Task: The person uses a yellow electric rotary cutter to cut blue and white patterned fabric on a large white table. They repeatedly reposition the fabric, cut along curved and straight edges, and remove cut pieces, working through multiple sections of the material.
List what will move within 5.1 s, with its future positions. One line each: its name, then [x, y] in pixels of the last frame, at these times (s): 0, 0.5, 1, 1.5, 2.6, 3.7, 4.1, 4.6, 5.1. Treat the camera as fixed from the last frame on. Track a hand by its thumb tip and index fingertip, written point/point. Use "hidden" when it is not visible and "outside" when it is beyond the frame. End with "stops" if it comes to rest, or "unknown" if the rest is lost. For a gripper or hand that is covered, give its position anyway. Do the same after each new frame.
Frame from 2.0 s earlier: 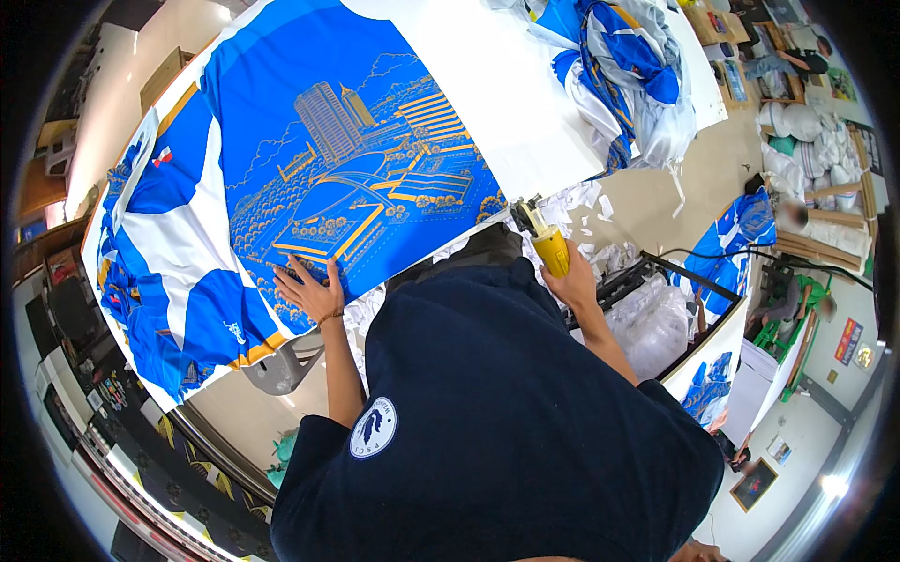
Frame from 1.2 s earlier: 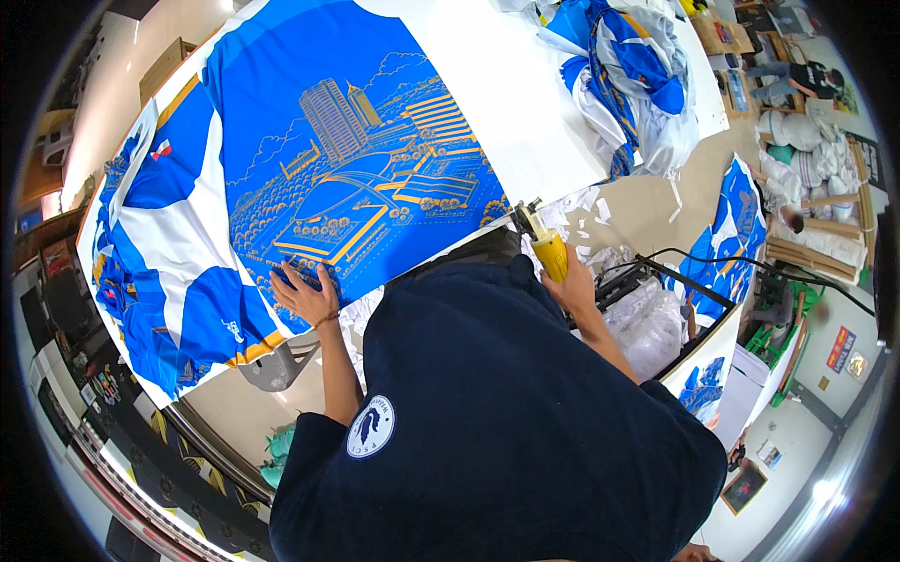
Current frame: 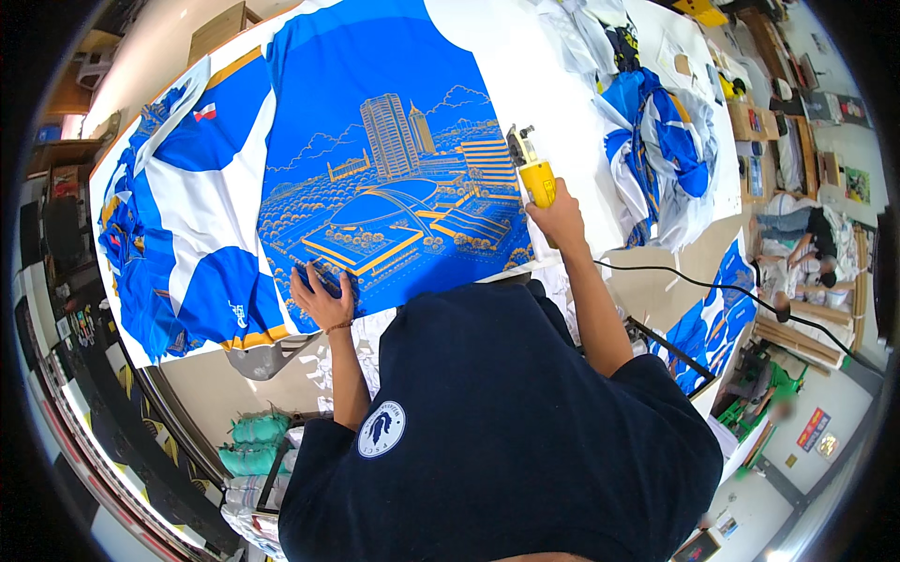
yellow electric rotary cutter: [533, 171] [511, 91] [494, 39] [543, 162] [549, 181] [531, 175] [525, 161] [520, 124] [524, 78]
blue and white printed jersey fabric sheet: [341, 184] [332, 183] [330, 177] [337, 204] [336, 203] [332, 200] [327, 196] [319, 190] [316, 197]
right hand: [529, 208]/[550, 191] [508, 121]/[529, 107] [489, 65]/[511, 53] [541, 195]/[560, 181] [560, 216]/[569, 187] [533, 210]/[550, 187] [520, 193]/[542, 177] [508, 154]/[536, 146] [506, 97]/[535, 100]

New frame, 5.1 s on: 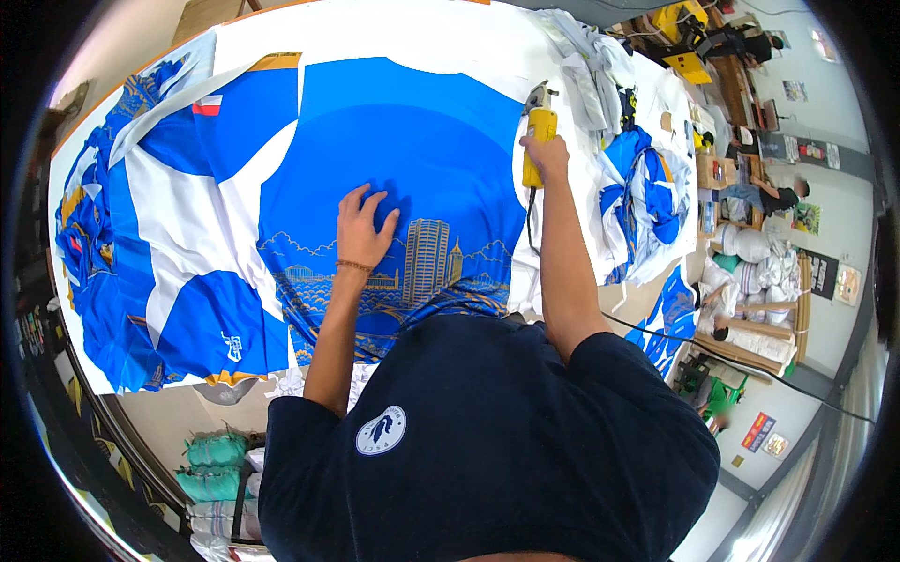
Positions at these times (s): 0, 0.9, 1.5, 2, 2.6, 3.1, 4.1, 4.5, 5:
yellow electric rotary cutter: [540, 124] [566, 259] [565, 244] [569, 248] [566, 249] [565, 216] [542, 171] [515, 140] [529, 129]
blue and white printed jersey fabric sheet: [323, 218] [333, 232] [317, 242] [324, 239] [330, 225] stops
left hand: [394, 214]/[383, 193] [452, 302]/[451, 275] [382, 199]/[337, 189] [252, 110]/[257, 117] [362, 125]/[323, 101] [355, 197]/[344, 191] [362, 375]/[362, 376] [349, 365]/[347, 365] [368, 378]/[367, 379]
right hand: [522, 140]/[543, 145] [557, 278]/[568, 264] [556, 266]/[562, 256] [561, 269]/[566, 256] [559, 270]/[568, 255] [573, 241]/[580, 218] [553, 197]/[560, 171] [530, 170]/[535, 140] [548, 149]/[543, 123]

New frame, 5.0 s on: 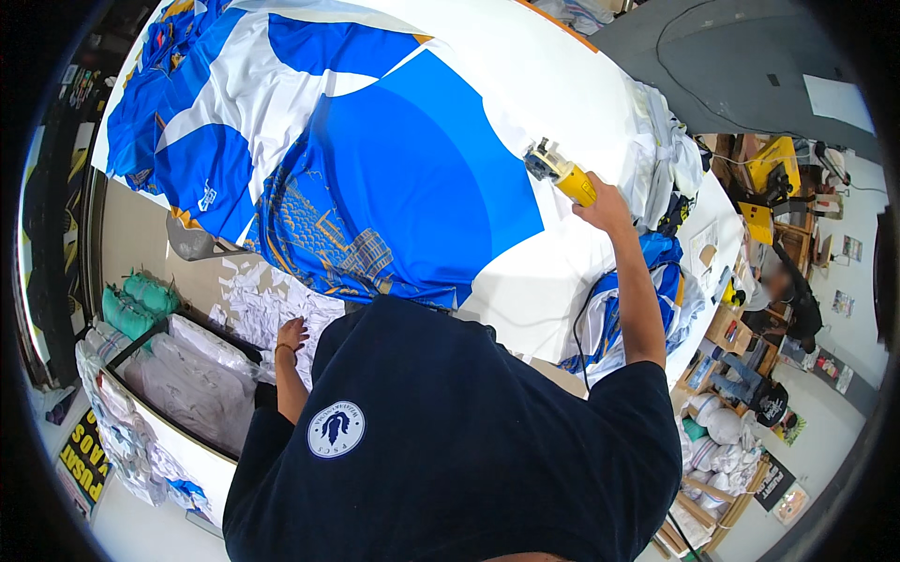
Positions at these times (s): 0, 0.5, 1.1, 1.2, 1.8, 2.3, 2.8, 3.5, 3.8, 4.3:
yellow electric rotary cutter: [568, 178] [555, 168] [534, 151] [531, 147] [517, 124] [526, 118] [514, 96] [473, 57] [490, 75] [601, 195]
left hand: [301, 315]/[302, 318] [301, 297]/[301, 298] [309, 295]/[309, 296] [310, 294]/[310, 295] [317, 289]/[318, 291] [313, 297]/[314, 299] [313, 292]/[314, 294] [316, 300]/[317, 303] [285, 269]/[305, 267] [250, 232]/[272, 219]
right hand: [575, 205]/[584, 181] [563, 201]/[573, 171] [533, 184]/[552, 156] [529, 180]/[548, 155] [509, 156]/[532, 142] [521, 148]/[541, 127] [513, 130]/[532, 100] [476, 86]/[492, 59] [493, 104]/[509, 80] [590, 210]/[594, 209]

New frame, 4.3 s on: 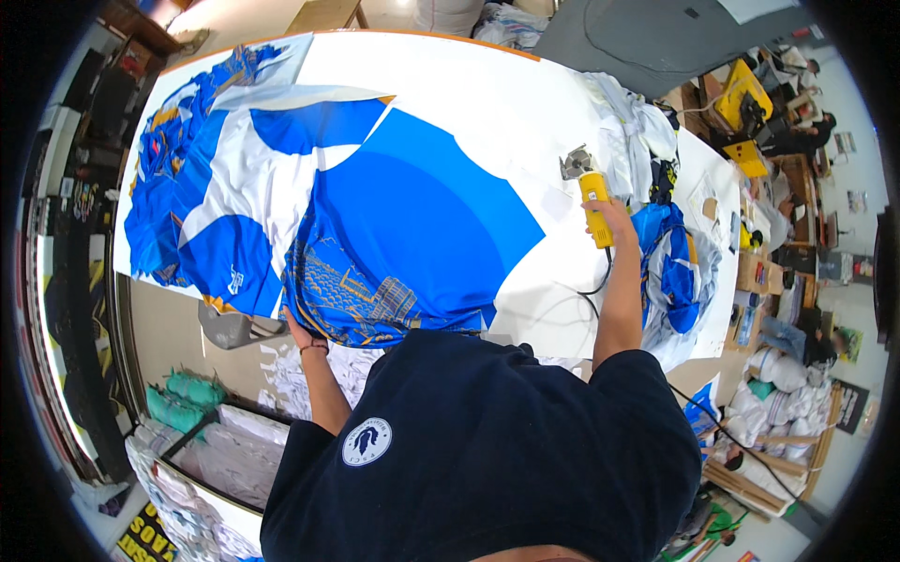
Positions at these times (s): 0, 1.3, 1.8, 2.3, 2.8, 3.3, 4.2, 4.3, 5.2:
yellow electric rotary cutter: [591, 190] [618, 234] [618, 234] [618, 234] hidden hidden [608, 204] [614, 209] [603, 238]
blue and white printed jersey fabric sheet: [359, 218] [370, 266] [408, 163] [432, 119] [434, 161] [428, 188] [432, 187] [433, 189] [428, 204]
left hand: [282, 307]/[300, 293] [153, 241]/[159, 206] [154, 91]/[162, 83] [82, 284]/[83, 246] [244, 278]/[256, 273] [249, 313]/[260, 312] [372, 274]/[344, 238] [380, 283]/[350, 240] [422, 328]/[389, 277]
right hand: [583, 206]/[588, 204] [601, 343]/[600, 319] [637, 108]/[620, 94] [750, 190]/[750, 167] [609, 230]/[615, 208] [587, 251]/[593, 230] [598, 192]/[596, 200] [605, 197]/[596, 203] [577, 245]/[593, 238]

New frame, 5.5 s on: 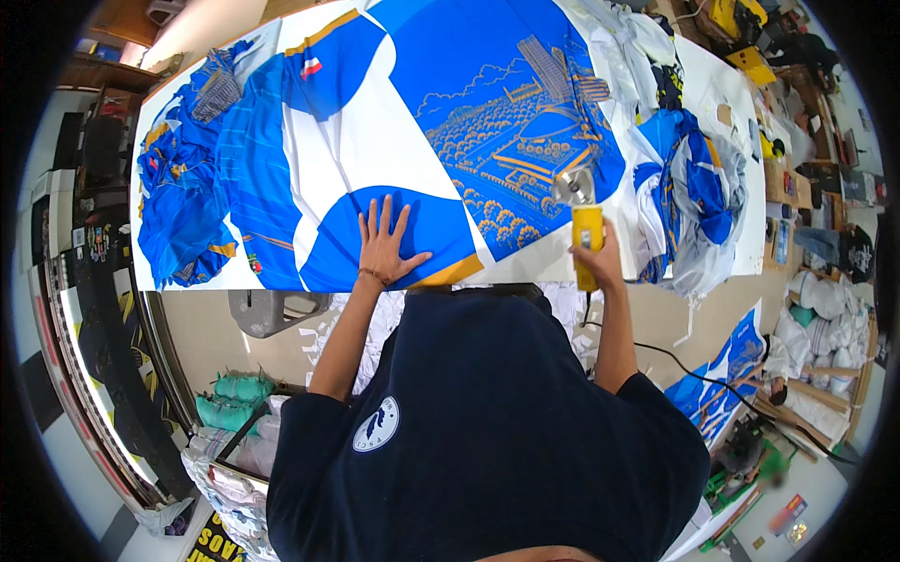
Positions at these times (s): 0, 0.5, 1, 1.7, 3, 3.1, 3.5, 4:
yellow electric rotary cutter: [585, 225] [532, 309] [525, 296] [508, 261] [423, 109] [419, 101] [410, 80] [482, 143]
blue and white printed jersey fabric sheet: [422, 148] [424, 165] [414, 166] [422, 166] [387, 152] [384, 151] [388, 149] [393, 117]
left hand: [430, 256]/[409, 206] [463, 293]/[474, 279] [428, 255]/[426, 246] [415, 256]/[411, 245] [394, 239]/[391, 230] [393, 239]/[390, 229] [424, 263]/[418, 239] [320, 174]/[307, 174]
right hand: [571, 250]/[591, 220] [532, 338]/[552, 297] [527, 317]/[547, 280] [518, 283]/[536, 242] [440, 133]/[457, 97] [437, 125]/[454, 90] [423, 103]/[442, 75] [484, 159]/[495, 148]

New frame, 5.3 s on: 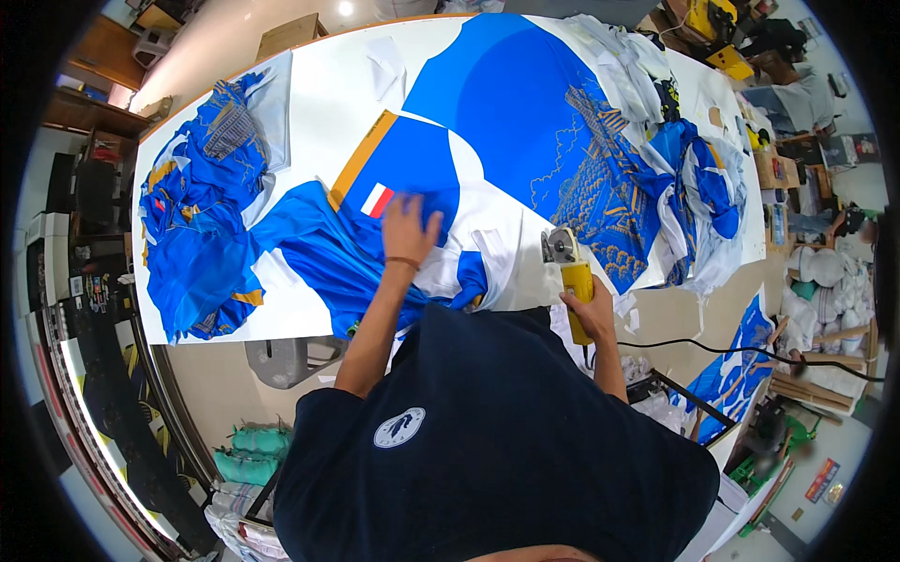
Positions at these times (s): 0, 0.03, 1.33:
yellow electric rotary cutter: [574, 277] [576, 276] [515, 201]
left hand: [444, 226]/[418, 198] [462, 235]/[442, 206] [465, 247]/[460, 233]
right hand: [564, 295]/[579, 280] [565, 295]/[580, 280] [508, 226]/[534, 206]

